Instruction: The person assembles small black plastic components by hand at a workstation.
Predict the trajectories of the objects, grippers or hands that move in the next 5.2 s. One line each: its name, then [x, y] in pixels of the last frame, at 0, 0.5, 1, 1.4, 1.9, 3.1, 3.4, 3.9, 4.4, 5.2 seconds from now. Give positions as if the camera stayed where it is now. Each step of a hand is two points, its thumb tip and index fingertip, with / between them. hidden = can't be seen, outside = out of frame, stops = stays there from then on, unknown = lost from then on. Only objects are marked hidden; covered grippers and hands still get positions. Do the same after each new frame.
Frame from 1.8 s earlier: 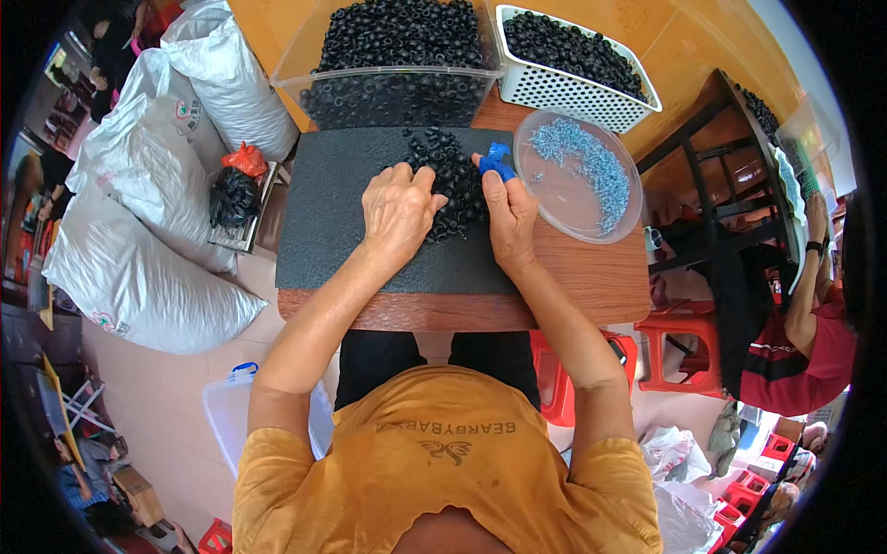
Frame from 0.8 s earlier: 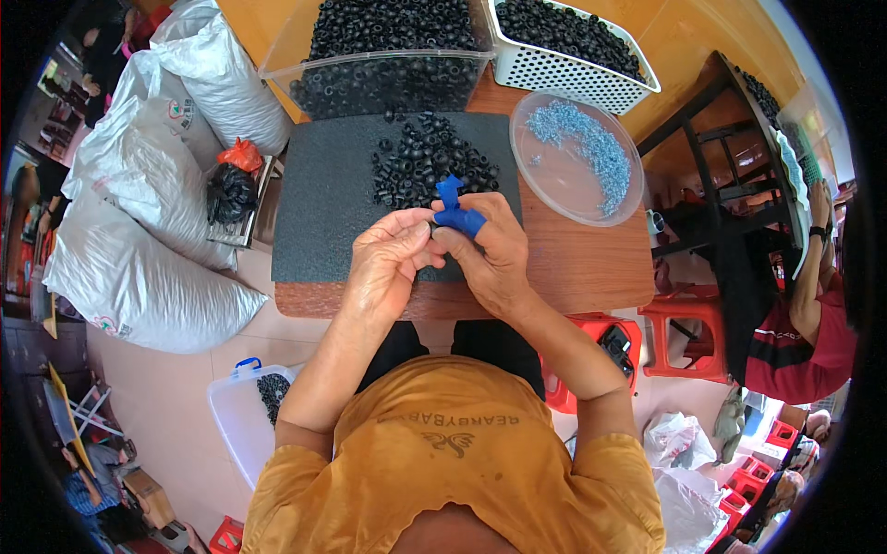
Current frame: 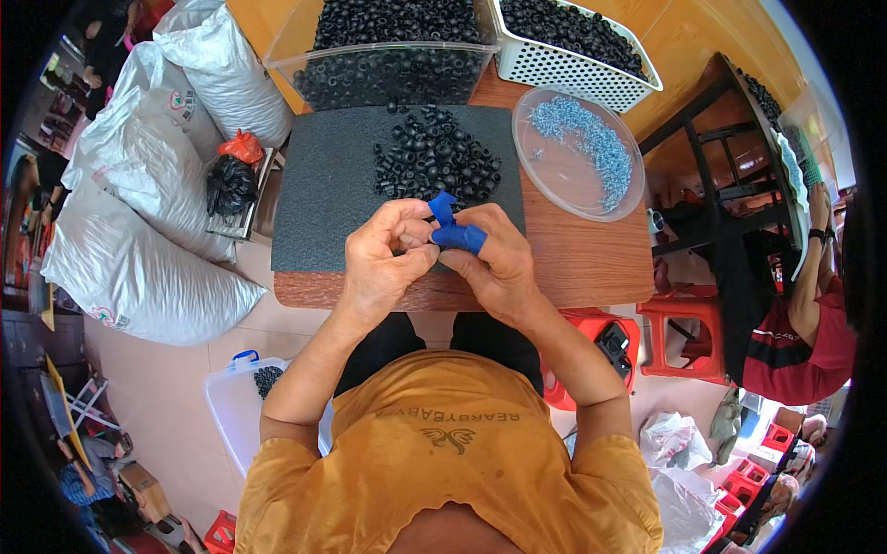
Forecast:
black plastic ring housing: [431, 240] [445, 240] [421, 243] [413, 236] [413, 239] [424, 216] [418, 205] [414, 196] [415, 210] [415, 234]
left hand: [435, 246]/[430, 209] [444, 248]/[445, 230] [425, 244]/[427, 232] [414, 239]/[414, 226] [414, 241]/[415, 228] [431, 223]/[420, 206] [420, 211]/[411, 196] [412, 202]/[408, 188] [419, 241]/[415, 227] [414, 238]/[417, 222]
right hand: [448, 257]/[445, 233] [452, 257]/[462, 240] [526, 203]/[536, 192] [542, 153]/[555, 153] [552, 158]/[555, 156] [438, 203]/[443, 204] [437, 213]/[438, 211] [453, 223]/[458, 213] [454, 227]/[457, 218] [447, 233]/[451, 223]

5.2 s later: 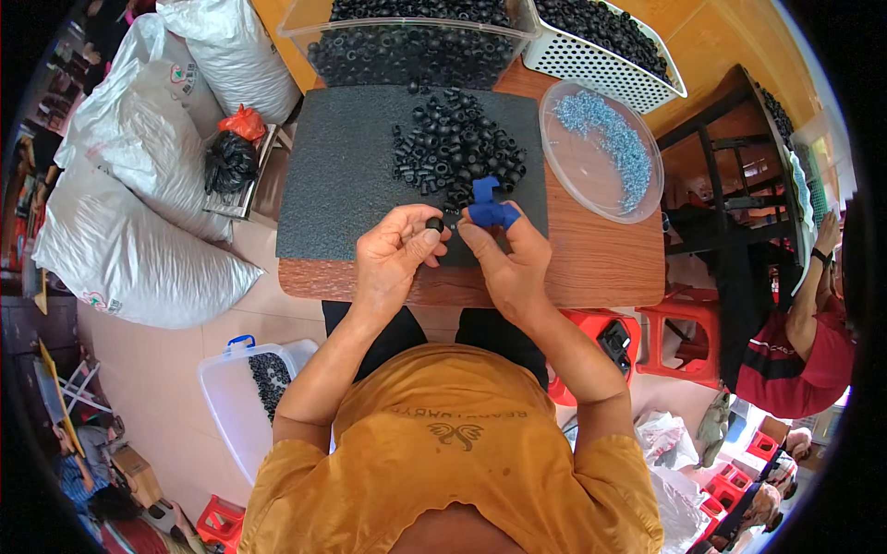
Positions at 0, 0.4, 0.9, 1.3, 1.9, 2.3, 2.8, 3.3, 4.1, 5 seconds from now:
black plastic ring housing: [435, 224] [439, 232] [441, 237] [417, 224] [407, 226] [404, 236] [403, 234] [407, 234] [429, 238] [435, 240]
left hand: [435, 229]/[437, 211] [443, 238]/[445, 219] [441, 243]/[444, 226] [415, 225]/[418, 216] [406, 231]/[409, 217] [402, 239]/[405, 226] [402, 239]/[405, 225] [404, 237]/[409, 225] [428, 243]/[432, 225] [432, 244]/[438, 229]
right hand: [470, 226]/[474, 215] [458, 239]/[458, 231] [460, 236]/[465, 214] [498, 196]/[503, 187] [421, 185]/[419, 177] [395, 195]/[403, 189] [395, 193]/[401, 187] [417, 209]/[437, 199] [449, 244]/[448, 230] [459, 241]/[458, 233]

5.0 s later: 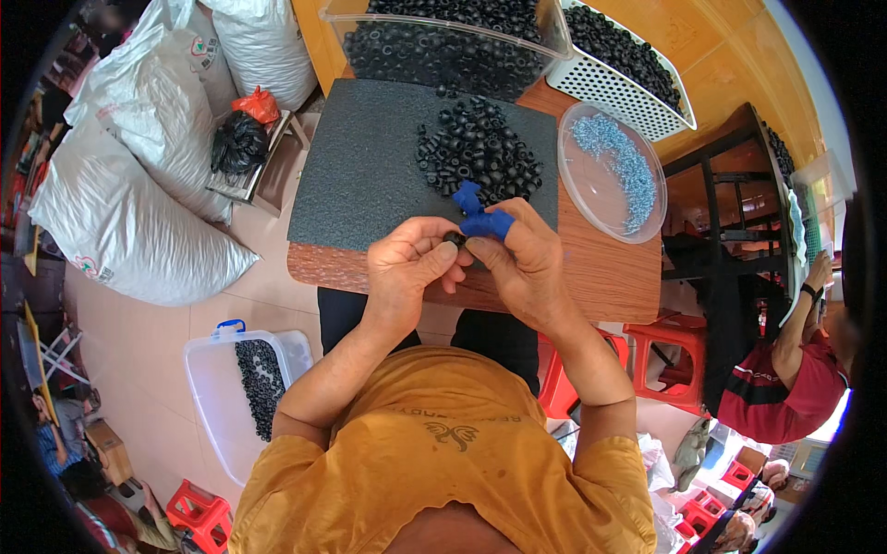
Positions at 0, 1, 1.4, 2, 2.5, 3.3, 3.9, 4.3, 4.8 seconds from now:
left hand: [450, 242]/[456, 228] [457, 239]/[463, 230] [461, 236]/[469, 236] [462, 234]/[467, 230] [456, 237]/[473, 250] [405, 160]/[408, 155] [438, 89]/[440, 86] [408, 128]/[406, 111] [438, 232]/[443, 216]
right hand: [478, 242]/[478, 234] [478, 241]/[481, 230] [475, 248]/[478, 231] [463, 252]/[485, 245] [467, 256]/[486, 257] [596, 120]/[617, 136] [596, 96]/[608, 101] [536, 203]/[545, 195] [501, 220]/[515, 216]

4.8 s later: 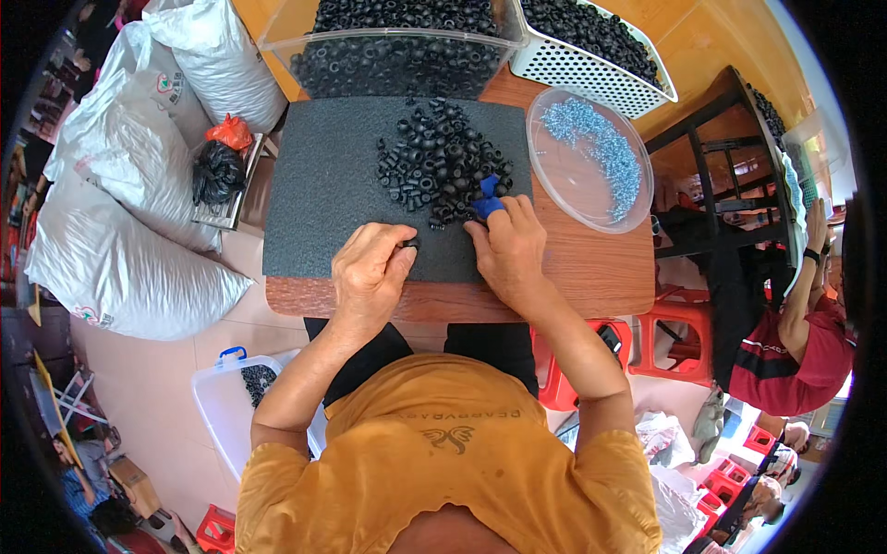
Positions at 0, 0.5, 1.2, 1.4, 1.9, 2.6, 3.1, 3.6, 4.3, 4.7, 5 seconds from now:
black plastic ring housing: [409, 244] [437, 252] [441, 263] [447, 273] [445, 282] [429, 267] [429, 256] [438, 265] stops
small black plastic insert: hidden hidden hidden hidden hidden [436, 223] [445, 253] [457, 258] [455, 266] stops
left hand: [408, 249]/[410, 233] [433, 255]/[429, 235] [436, 270]/[439, 247] [441, 279]/[446, 257] [445, 288]/[448, 269] [424, 268]/[429, 253] [424, 258]/[429, 244] [432, 267]/[438, 251] [443, 276]/[443, 254] stops
right hand: [475, 226]/[488, 221] [458, 258]/[467, 240] [449, 266]/[463, 252] [452, 272]/[466, 258] [472, 252]/[480, 240] [446, 214]/[455, 211] [452, 263]/[464, 248] [462, 269]/[464, 256] stops

